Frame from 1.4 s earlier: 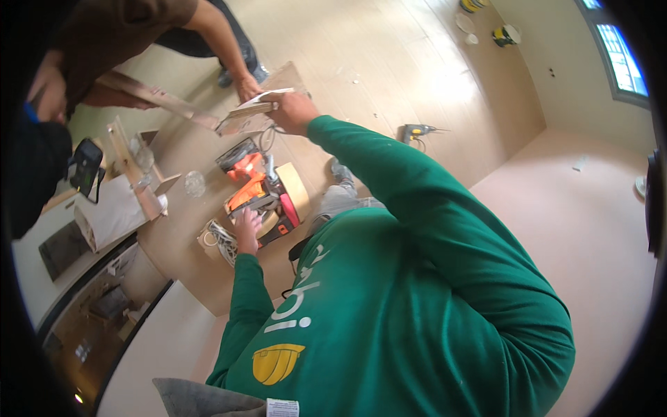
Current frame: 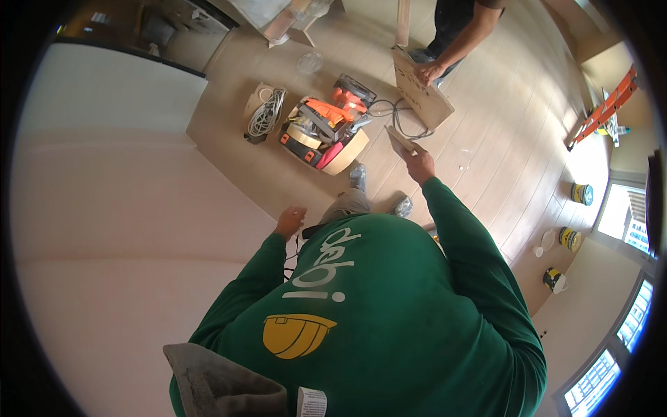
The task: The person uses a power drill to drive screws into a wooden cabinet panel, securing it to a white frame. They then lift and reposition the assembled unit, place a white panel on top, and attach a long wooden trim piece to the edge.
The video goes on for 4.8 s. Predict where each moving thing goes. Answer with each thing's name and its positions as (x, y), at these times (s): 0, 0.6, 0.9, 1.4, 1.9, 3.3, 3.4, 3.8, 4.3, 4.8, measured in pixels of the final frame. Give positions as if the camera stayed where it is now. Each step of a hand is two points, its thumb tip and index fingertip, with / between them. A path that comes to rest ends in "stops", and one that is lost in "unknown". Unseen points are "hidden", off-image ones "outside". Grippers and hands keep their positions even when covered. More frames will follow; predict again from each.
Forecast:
gray and yellow corded drill: (441, 235) (441, 235) (441, 235) (441, 235) (441, 235) (445, 234) (449, 236) (448, 229) (439, 261) (321, 169)
small flat wood offcut: (401, 143) (318, 105) (271, 104) (268, 88) stops
left hand: (305, 207)/(305, 210) (275, 212)/(279, 212) (261, 215)/(266, 218) (264, 173)/(267, 175) (313, 112)/(309, 115) (444, 227)/(440, 223) (446, 229)/(442, 226) (434, 219)/(431, 217) (415, 255)/(425, 236) (342, 178)/(352, 175)
right hand: (403, 149)/(407, 143) (300, 100)/(303, 92) (262, 96)/(262, 84) (414, 206)/(422, 204) (343, 273)/(349, 269) (375, 214)/(373, 208) (371, 212)/(370, 206) (367, 221)/(371, 225) (388, 250)/(408, 236) (314, 230)/(327, 220)

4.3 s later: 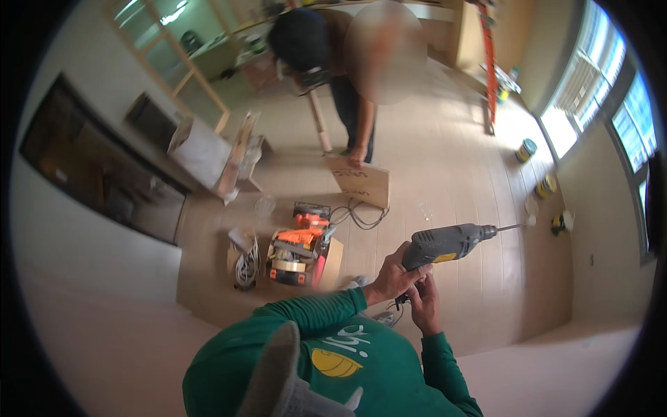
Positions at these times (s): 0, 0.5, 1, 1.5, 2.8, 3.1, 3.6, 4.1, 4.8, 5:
gray and yellow corded drill: (442, 245) (324, 242) (255, 243) (260, 261) (284, 246) (278, 246) (291, 266) (305, 269) (334, 299) (336, 297)
left hand: (427, 266)/(424, 251) (338, 255)/(344, 251) (281, 249)/(286, 245) (285, 264)/(289, 263) (303, 256)/(304, 250) (292, 258)/(293, 253) (293, 282)/(296, 278) (300, 287)/(301, 279) (316, 279)/(350, 259) (340, 249)/(361, 247)
right hand: (407, 286)/(414, 269) (339, 306)/(344, 299) (308, 288)/(312, 280) (311, 301)/(313, 292) (320, 302)/(321, 296) (330, 292)/(326, 292) (353, 241)/(347, 244) (367, 240)/(359, 239) (382, 229)/(373, 236) (368, 231)/(369, 237)

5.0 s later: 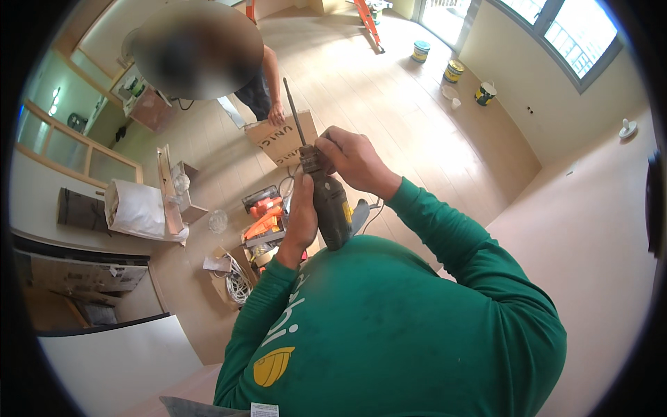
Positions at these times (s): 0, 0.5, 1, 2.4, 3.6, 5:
gray and yellow corded drill: (330, 208) (335, 203) (333, 210) (330, 226) (388, 209) (357, 203)
left hand: (307, 177)/(323, 169) (316, 156)/(323, 153) (337, 174)/(334, 164) (329, 201)/(326, 196) (398, 187)/(389, 183) (386, 185)/(383, 191)
right hand: (322, 141)/(325, 149) (325, 150)/(329, 145) (349, 147)/(340, 161) (341, 208)/(337, 199) (403, 193)/(402, 203) (383, 305)/(380, 303)

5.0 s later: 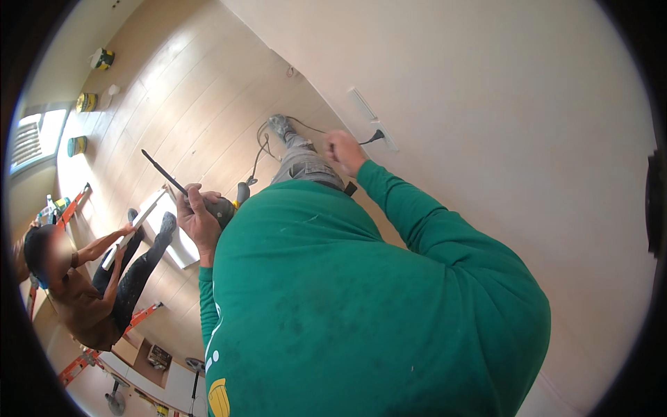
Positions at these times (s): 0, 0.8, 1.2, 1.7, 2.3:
gray and yellow corded drill: (219, 211) (238, 222) (257, 206) (250, 253) (242, 287)
black power cord with plug: (376, 136) (307, 117) (192, 161) (223, 323) outside
left hand: (191, 188)/(199, 186) (197, 230)/(201, 222) (230, 205)/(231, 208) (238, 245)/(235, 252) (229, 288)/(229, 286)
right hand: (327, 135)/(325, 139) (307, 124)/(315, 126) (214, 157)/(214, 161) (206, 285)/(216, 279) (206, 391)/(223, 377)

